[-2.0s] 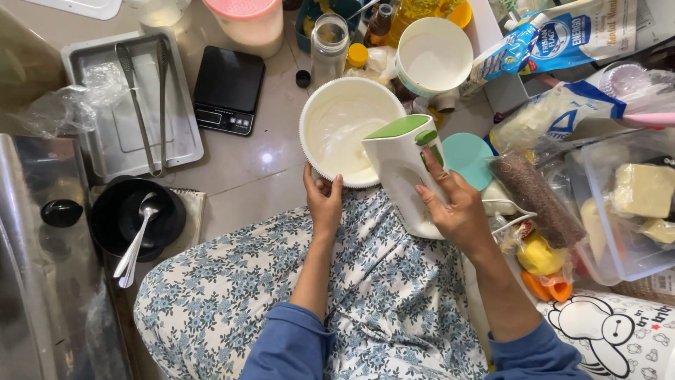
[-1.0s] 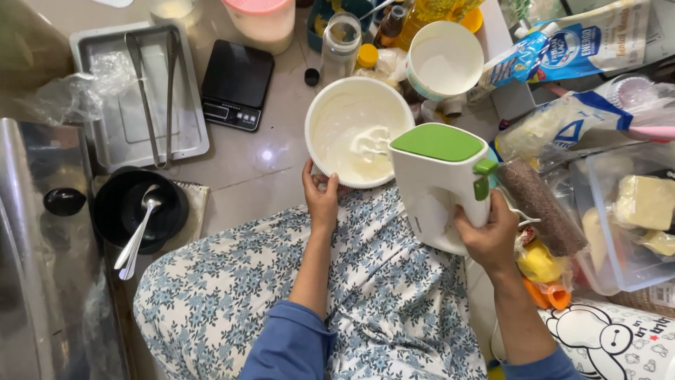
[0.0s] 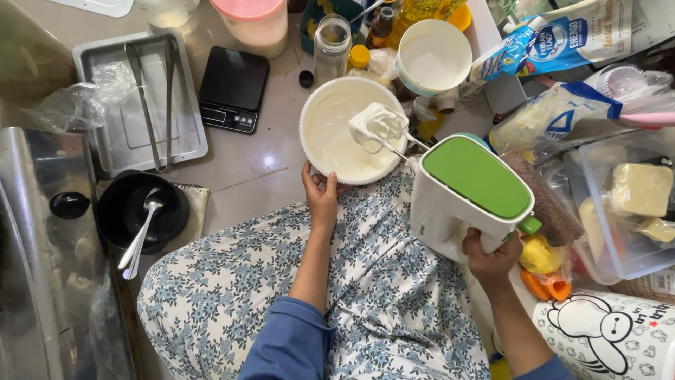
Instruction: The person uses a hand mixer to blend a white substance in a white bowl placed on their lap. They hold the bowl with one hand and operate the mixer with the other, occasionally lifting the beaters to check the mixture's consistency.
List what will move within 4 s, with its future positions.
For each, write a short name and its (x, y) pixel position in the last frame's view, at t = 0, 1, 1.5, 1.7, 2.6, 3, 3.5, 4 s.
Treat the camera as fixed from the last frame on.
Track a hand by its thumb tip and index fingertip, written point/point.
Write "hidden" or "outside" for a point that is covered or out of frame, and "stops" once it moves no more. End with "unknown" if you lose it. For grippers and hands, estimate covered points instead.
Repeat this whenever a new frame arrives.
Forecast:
white and green hand mixer: (467, 198) (476, 207) (488, 218) (489, 217) (415, 165) (409, 165) (407, 172) (419, 175)
left hand: (331, 174)/(308, 159) (332, 173)/(307, 158) (332, 173)/(307, 158) (331, 174)/(305, 158) (332, 175)/(304, 159) (332, 174)/(306, 159) (333, 176)/(294, 163) (328, 173)/(293, 161)
right hand: (469, 228)/(478, 229) (472, 234)/(474, 233) (469, 240)/(486, 234) (477, 238)/(488, 235) (433, 161)/(447, 170) (416, 160)/(430, 161) (411, 163)/(432, 178) (433, 180)/(447, 202)

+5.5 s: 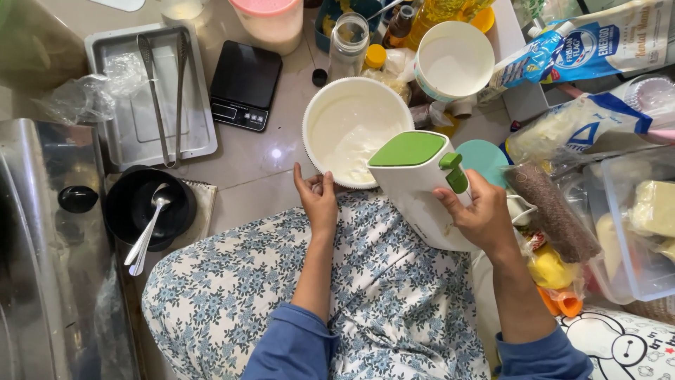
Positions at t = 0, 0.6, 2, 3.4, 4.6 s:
white and green hand mixer: (424, 187) (448, 194) (416, 181) (432, 190) (473, 201)
right hand: (436, 191)/(454, 196) (470, 221)/(479, 227) (416, 182)/(446, 187) (440, 198)/(462, 204) (498, 233)/(493, 227)

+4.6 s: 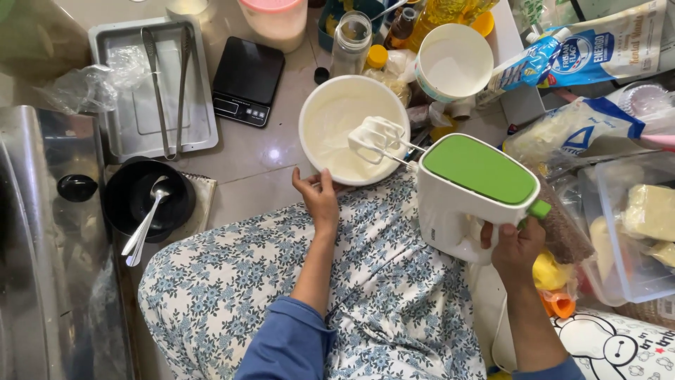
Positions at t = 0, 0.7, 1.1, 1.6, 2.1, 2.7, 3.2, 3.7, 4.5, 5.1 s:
white and green hand mixer: (471, 196) (418, 179) (418, 187) (474, 206) (453, 193) (412, 185) (473, 208) (447, 194) (419, 188) (470, 201)
left hand: (325, 172)/(297, 168) (334, 178)/(308, 161) (328, 176)/(302, 157) (326, 174)/(300, 163) (334, 179)/(297, 163) (325, 178)/(298, 154) (342, 179)/(310, 167) (336, 178)/(296, 163) (327, 174)/(298, 158) (319, 169)/(295, 155)
right hand: (495, 227)/(490, 222) (426, 176)/(447, 182) (422, 197)/(443, 196) (487, 247)/(490, 222) (477, 219)/(475, 228) (417, 189)/(442, 192) (502, 253)/(483, 246) (471, 221)/(476, 228) (431, 199)/(450, 202) (491, 241)/(488, 224)

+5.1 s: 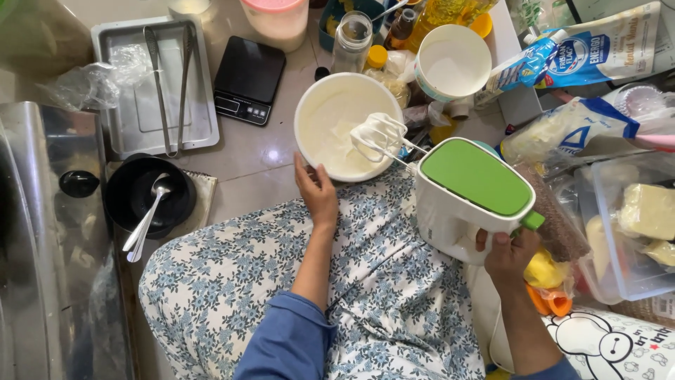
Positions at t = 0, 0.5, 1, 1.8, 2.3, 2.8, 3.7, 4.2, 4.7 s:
white and green hand mixer: (469, 199) (417, 181) (423, 186) (460, 195) (419, 182) (423, 186) (444, 189) (411, 181) (456, 197)
left hand: (321, 168)/(297, 153) (337, 178)/(304, 162) (321, 173)/(291, 160) (324, 172)/(299, 162) (326, 172)/(301, 162) (324, 170)/(297, 157) (333, 173)/(298, 162) stops
right hand: (489, 238)/(486, 222) (422, 183)/(442, 187) (440, 192)/(457, 200) (493, 224)/(484, 229) (429, 184)/(447, 187) (439, 194)/(455, 198) (471, 205)/(475, 222) (417, 184)/(439, 185) (480, 231)/(479, 233)

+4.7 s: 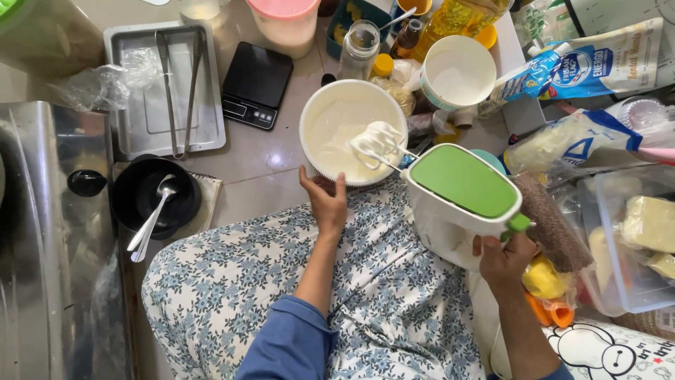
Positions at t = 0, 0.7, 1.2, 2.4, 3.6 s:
white and green hand mixer: (460, 204) (446, 195) (419, 185) (453, 198) (416, 187)
right hand: (483, 238)/(482, 240) (468, 210)/(478, 224) (426, 185)/(448, 190) (478, 219)/(480, 232) (422, 190)/(444, 192)

